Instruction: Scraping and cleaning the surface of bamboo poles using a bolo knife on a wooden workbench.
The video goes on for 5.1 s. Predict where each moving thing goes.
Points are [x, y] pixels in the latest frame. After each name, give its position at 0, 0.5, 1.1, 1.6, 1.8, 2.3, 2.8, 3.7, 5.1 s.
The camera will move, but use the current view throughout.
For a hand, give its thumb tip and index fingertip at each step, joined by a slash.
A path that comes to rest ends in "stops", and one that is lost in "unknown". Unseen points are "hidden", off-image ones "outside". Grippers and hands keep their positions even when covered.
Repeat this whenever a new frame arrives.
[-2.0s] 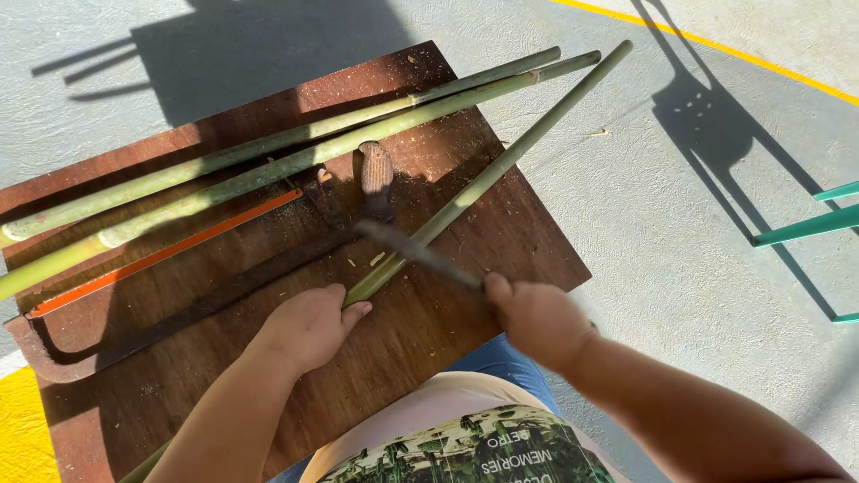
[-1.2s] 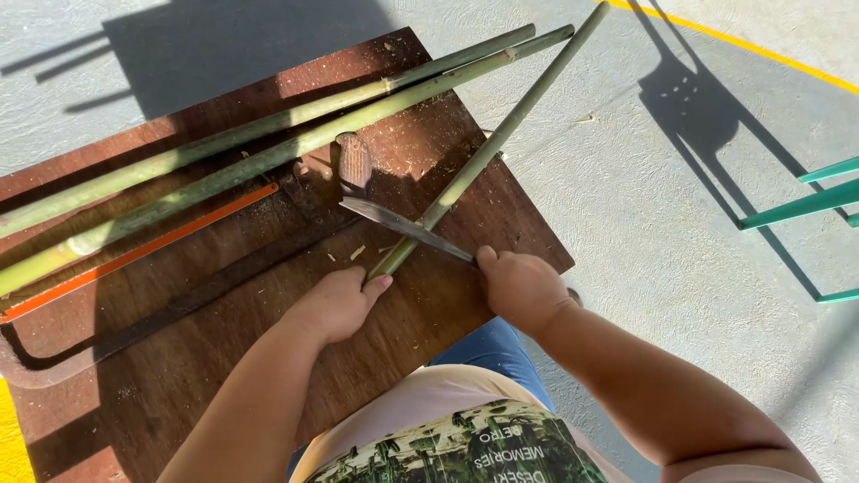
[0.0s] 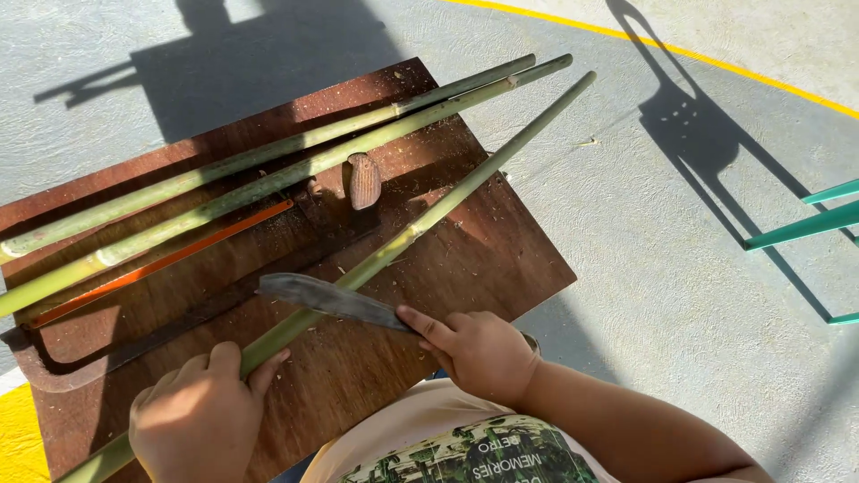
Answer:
green bamboo pole: [373, 264] [370, 275] [371, 274] [369, 277] [373, 277] [376, 276] [364, 288] [357, 282] [352, 312]
bolo knife: [369, 311] [499, 199] [439, 261] [475, 214] [441, 246] [437, 245] [414, 286] [520, 196] [427, 309]
left hand: [280, 356]/[228, 384] [281, 355]/[238, 363] [277, 355]/[230, 384] [290, 358]/[231, 383] [295, 366]/[246, 395] [300, 363]/[253, 403] [295, 369]/[247, 404] [262, 383]/[212, 417] [259, 417]/[217, 452]
right hand: [433, 336]/[418, 298] [503, 243]/[519, 255] [476, 299]/[495, 301] [496, 252]/[512, 265] [468, 298]/[487, 300] [471, 280]/[493, 285] [460, 314]/[478, 314] [524, 248]/[543, 266] [473, 324]/[497, 328]

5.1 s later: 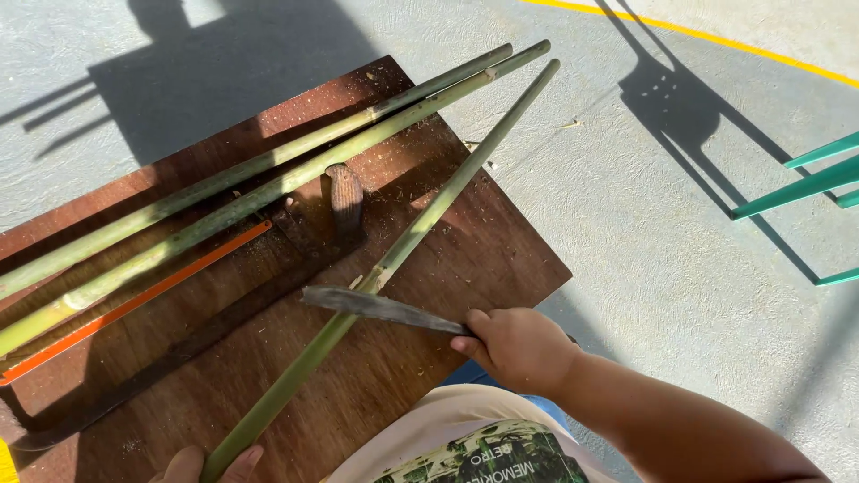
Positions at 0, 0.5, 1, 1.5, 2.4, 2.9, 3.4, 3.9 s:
green bamboo pole: [338, 325] [351, 315] [358, 320] [351, 315] [354, 316] [354, 313] [346, 317] [353, 302]
bolo knife: [412, 317] [471, 214] [476, 233] [422, 297] [468, 212] [440, 250] [416, 299] [426, 274]
left hand: [250, 443]/outside [257, 442]/[220, 480] [259, 448]/[221, 477] [258, 444]/[219, 473] [247, 456]/[228, 465] [253, 447]/[218, 463] [247, 453]/[212, 456] [274, 443]/[236, 444]
right hand: [460, 329]/[485, 329] [490, 264]/[512, 279] [498, 272]/[523, 283] [471, 305]/[499, 306] [475, 270]/[498, 288] [473, 291]/[499, 306] [462, 309]/[492, 312] [452, 306]/[486, 306]

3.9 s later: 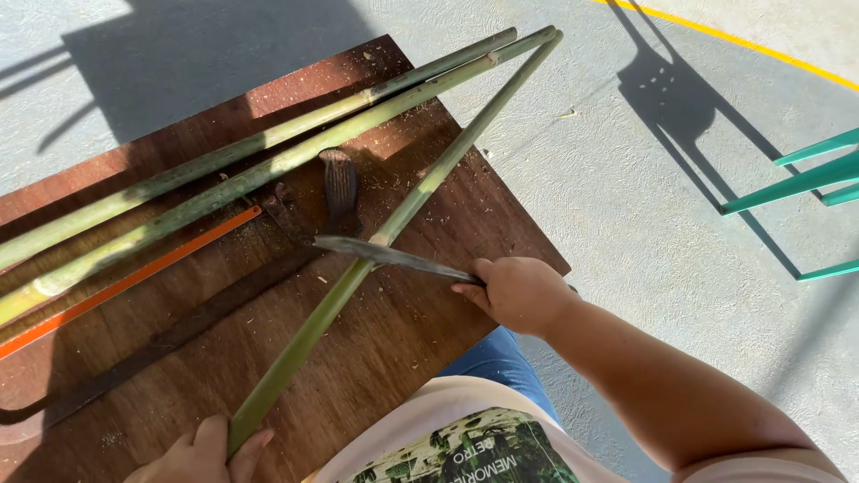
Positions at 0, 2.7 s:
green bamboo pole: [344, 290] [272, 361]
bolo knife: [423, 264] [354, 203]
left hand: [260, 435]/[220, 436] outside
right hand: [450, 299]/[484, 299] [392, 287]/[401, 233]

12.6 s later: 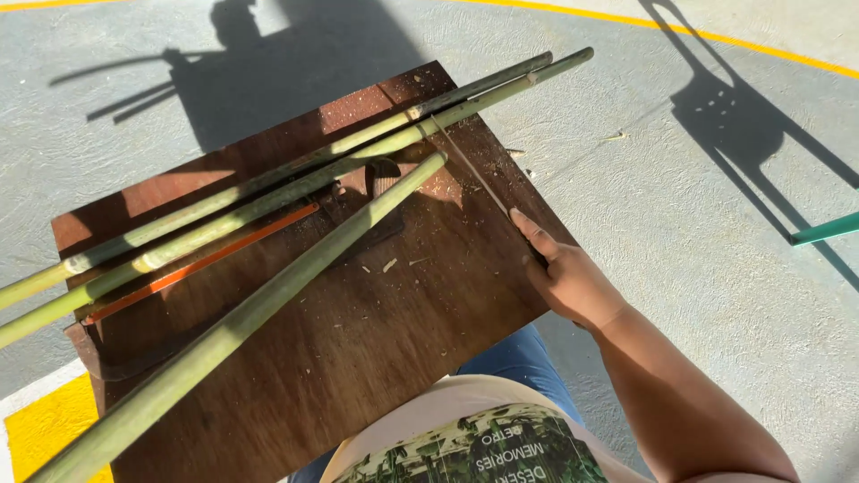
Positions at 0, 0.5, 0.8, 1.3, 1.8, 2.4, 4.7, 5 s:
green bamboo pole: hidden hidden hidden [283, 303] [279, 310] [303, 329] hidden [294, 304]
bolo knife: [490, 192] [466, 218] [416, 231] [421, 256] [401, 259] [475, 216] [536, 181] [486, 225]
right hand: [527, 261]/[516, 209] [495, 282]/[495, 277] [466, 299]/[471, 288] [494, 292]/[499, 277] [473, 314]/[473, 294] [515, 281]/[522, 278] [566, 239]/[568, 238] [531, 280]/[537, 274]

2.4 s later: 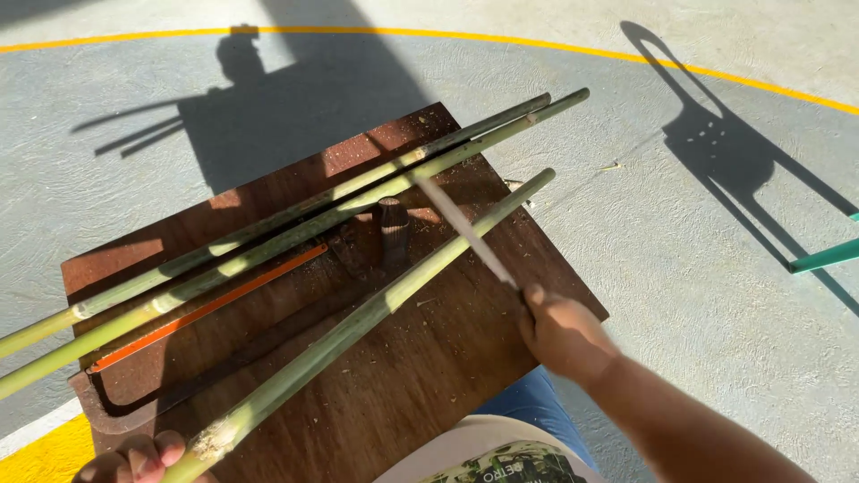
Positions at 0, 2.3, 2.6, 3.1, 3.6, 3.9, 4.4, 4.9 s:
green bamboo pole: [309, 362] hidden [298, 335] [311, 330] [358, 336] [371, 320] [355, 317] [370, 313]
bolo knife: [481, 248] [539, 212] [491, 257] [634, 207] [647, 228] [693, 213] [613, 176] [370, 353]
right hand: [522, 313]/[529, 310] [571, 269]/[572, 269] [538, 311]/[543, 304] [594, 260]/[597, 263] [603, 233]/[606, 239] [649, 189]/[646, 202] [585, 190]/[589, 197] [442, 384]/[438, 354]

